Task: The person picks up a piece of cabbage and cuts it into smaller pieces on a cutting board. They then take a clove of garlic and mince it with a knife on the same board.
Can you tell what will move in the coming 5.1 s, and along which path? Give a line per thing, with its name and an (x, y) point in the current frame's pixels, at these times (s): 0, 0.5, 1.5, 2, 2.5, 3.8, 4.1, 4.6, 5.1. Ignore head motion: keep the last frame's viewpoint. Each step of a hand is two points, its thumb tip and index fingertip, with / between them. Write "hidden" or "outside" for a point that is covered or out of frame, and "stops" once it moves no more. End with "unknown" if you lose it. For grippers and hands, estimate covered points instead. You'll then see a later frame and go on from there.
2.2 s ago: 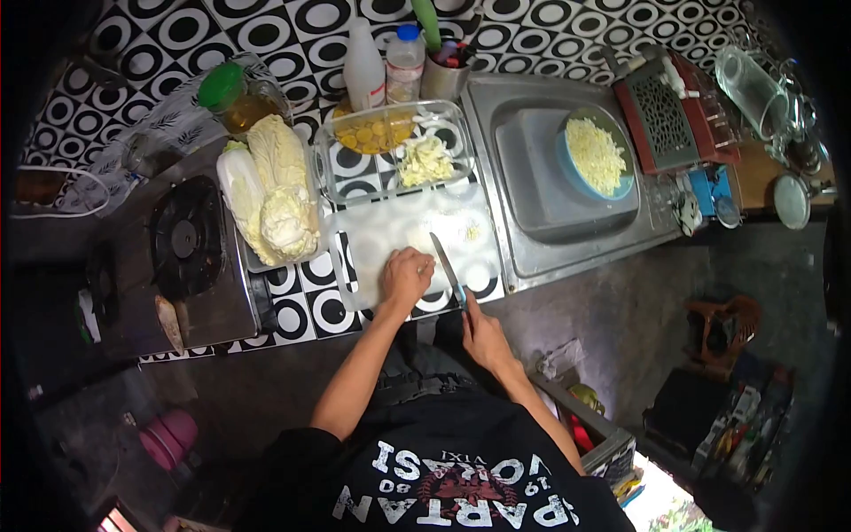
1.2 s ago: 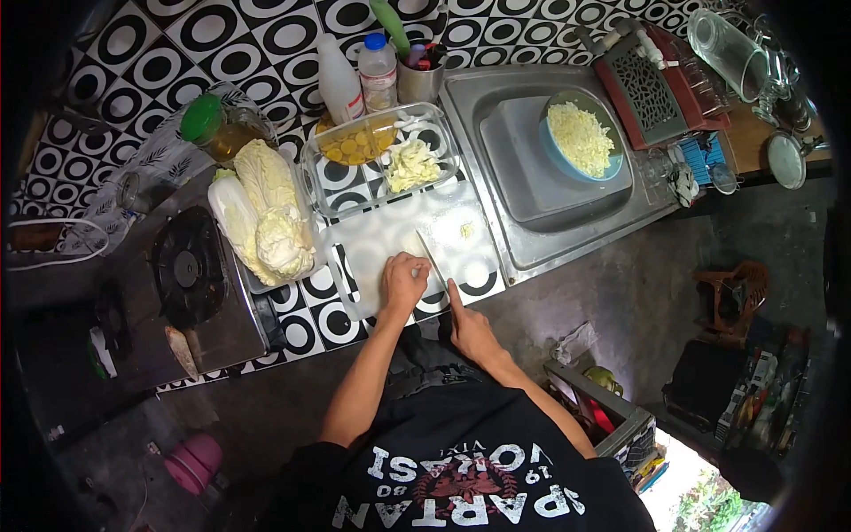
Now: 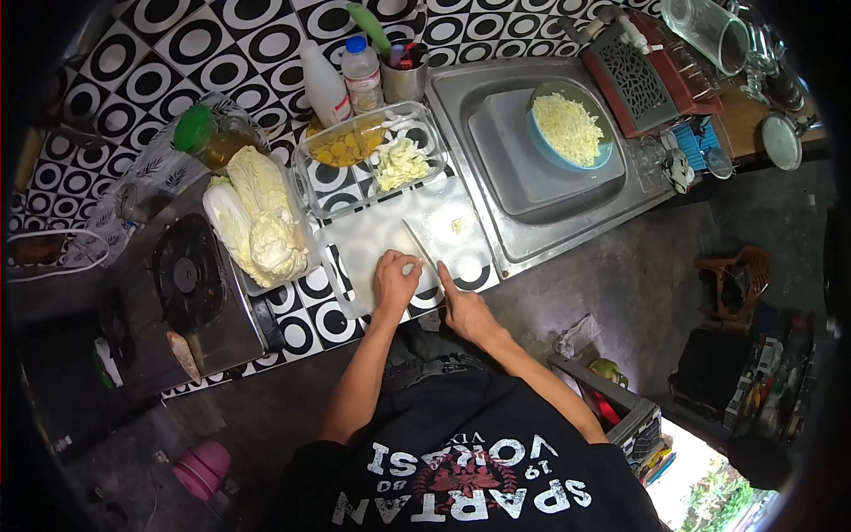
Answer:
kitchen knife with light blue handle: (427, 254) (411, 242) (424, 262) (416, 252) (404, 240) (408, 252) (409, 263) (409, 280) (458, 237)
left hand: (418, 264)/(415, 262) (417, 271)/(415, 262) (413, 273)/(414, 270) (413, 270)/(412, 265) (411, 269)/(411, 264) (371, 308)/(370, 299) (354, 323)/(353, 315) (337, 328)/(334, 320) (372, 286)/(368, 278)
right hand: (450, 307)/(443, 261) (439, 292)/(427, 248) (449, 314)/(442, 272) (440, 304)/(430, 258) (429, 294)/(419, 246) (432, 299)/(423, 249) (430, 311)/(425, 270) (435, 318)/(432, 294) (479, 272)/(482, 268)

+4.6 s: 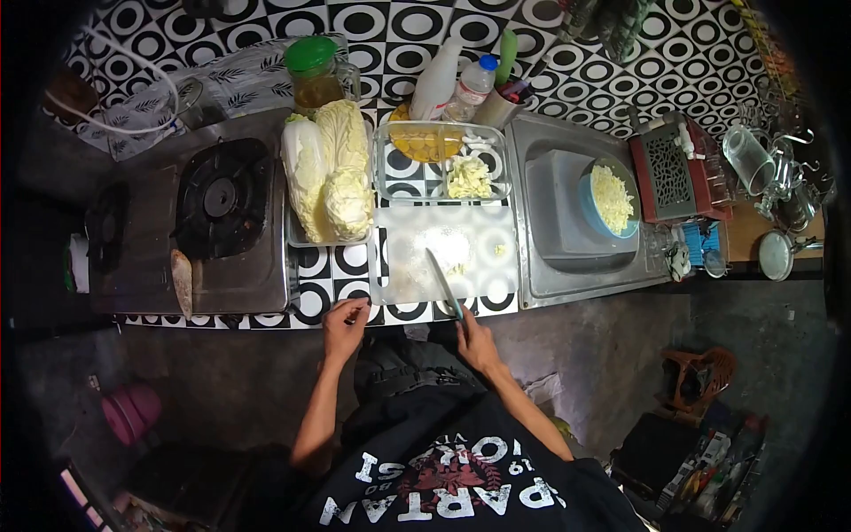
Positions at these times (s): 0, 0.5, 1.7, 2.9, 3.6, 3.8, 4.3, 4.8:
kitchen knife with light blue handle: (445, 285) (499, 260) (529, 256) (448, 265) (464, 278) (468, 276) (484, 286) (478, 282)
small pale vegetable piece: hidden hidden hidden (432, 259) (445, 263) (449, 265) hidden hidden
left hand: (366, 308)/(365, 299) (421, 277)/(418, 269) (467, 182)/(463, 181) (438, 266)/(433, 260) (453, 267)/(447, 261) (452, 269)/(453, 264) (454, 267)/(453, 264) (462, 272)/(461, 267)
right hand: (459, 326)/(462, 304) (509, 296)/(509, 294) (552, 281)/(546, 282) (472, 295)/(468, 296) (475, 311)/(477, 317) (481, 307)/(484, 311) (493, 315)/(494, 317) (490, 311)/(489, 317)

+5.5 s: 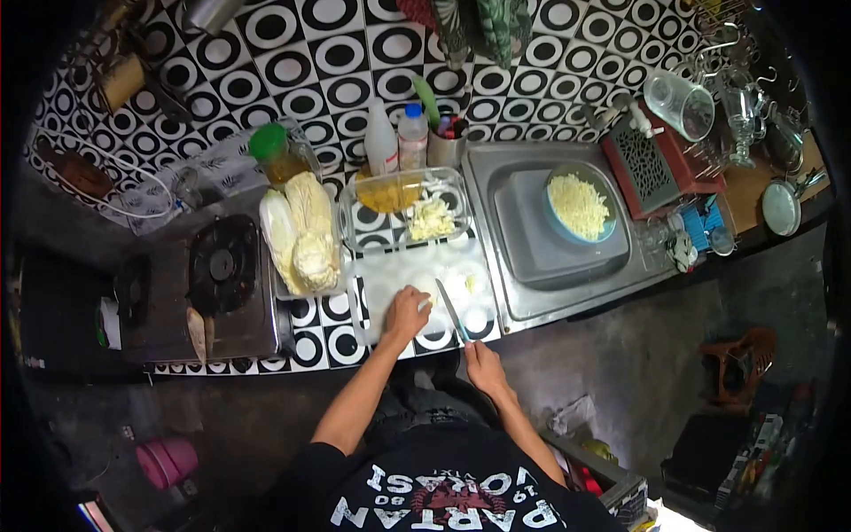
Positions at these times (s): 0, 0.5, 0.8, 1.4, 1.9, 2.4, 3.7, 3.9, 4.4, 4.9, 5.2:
kitchen knife with light blue handle: (452, 314) (448, 312) (447, 316) (445, 304) (436, 295) (438, 301) (423, 312) (440, 299) (473, 278) (490, 274) (490, 270)
right hand: (469, 343)/(471, 353) (464, 344)/(468, 354) (461, 349)/(470, 356) (458, 332)/(465, 339) (449, 326)/(456, 332) (444, 333)/(451, 339) (431, 344)/(439, 354) (450, 327)/(458, 336) (492, 306)/(496, 313) (513, 294)/(515, 302) (514, 289)/(517, 296)

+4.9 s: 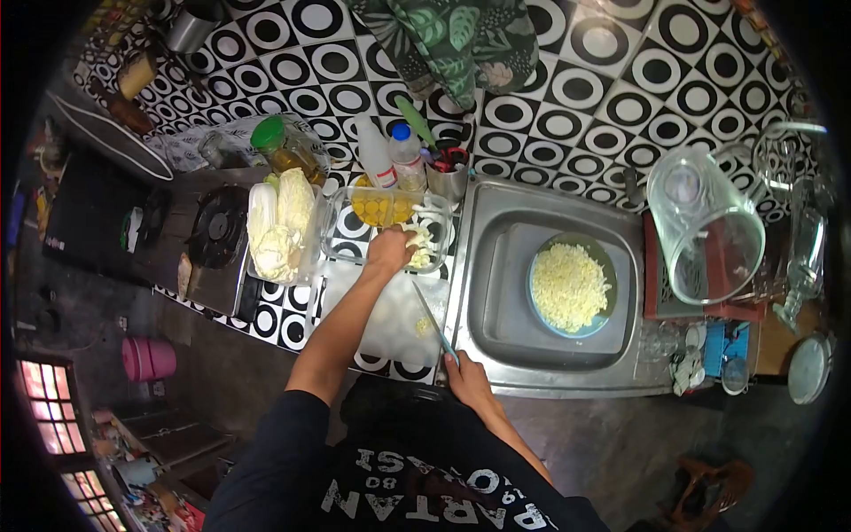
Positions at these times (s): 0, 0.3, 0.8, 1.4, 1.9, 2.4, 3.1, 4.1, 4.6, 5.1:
kitchen knife with light blue handle: (436, 325) (438, 321) (432, 319) (384, 325) (385, 335) (402, 330) (374, 319) (371, 309) stops
small pale vegetable strip: hidden (400, 240) (386, 232) (364, 324) (359, 322) (364, 322) (362, 320) (357, 321) stops
left hand: (415, 248)/(413, 236) (406, 240)/(407, 234) (387, 237)/(386, 235) (368, 334)/(367, 328) (360, 328)/(361, 317) (369, 327)/(368, 317) (367, 322)/(368, 320) stops
right hand: (448, 355)/(453, 362) (451, 351)/(458, 357) (445, 352)/(453, 358) (383, 361)/(391, 373) (380, 367)/(386, 378) (396, 364)/(402, 375) (375, 353)/(384, 363) (370, 339)/(381, 349) (368, 339)/(378, 349) (365, 346)/(375, 355)

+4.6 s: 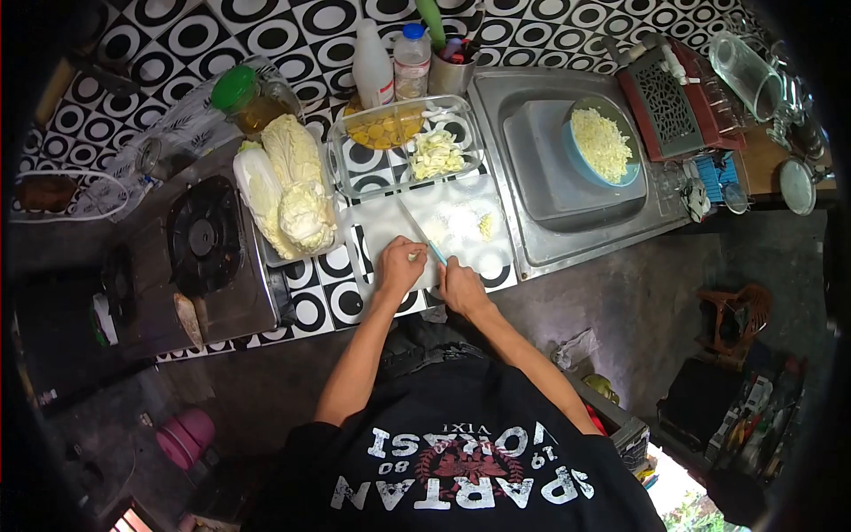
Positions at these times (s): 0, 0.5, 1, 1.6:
left hand: (424, 255)/(424, 250) (423, 253)/(421, 247) (409, 256)/(406, 247) (410, 257)/(408, 253)

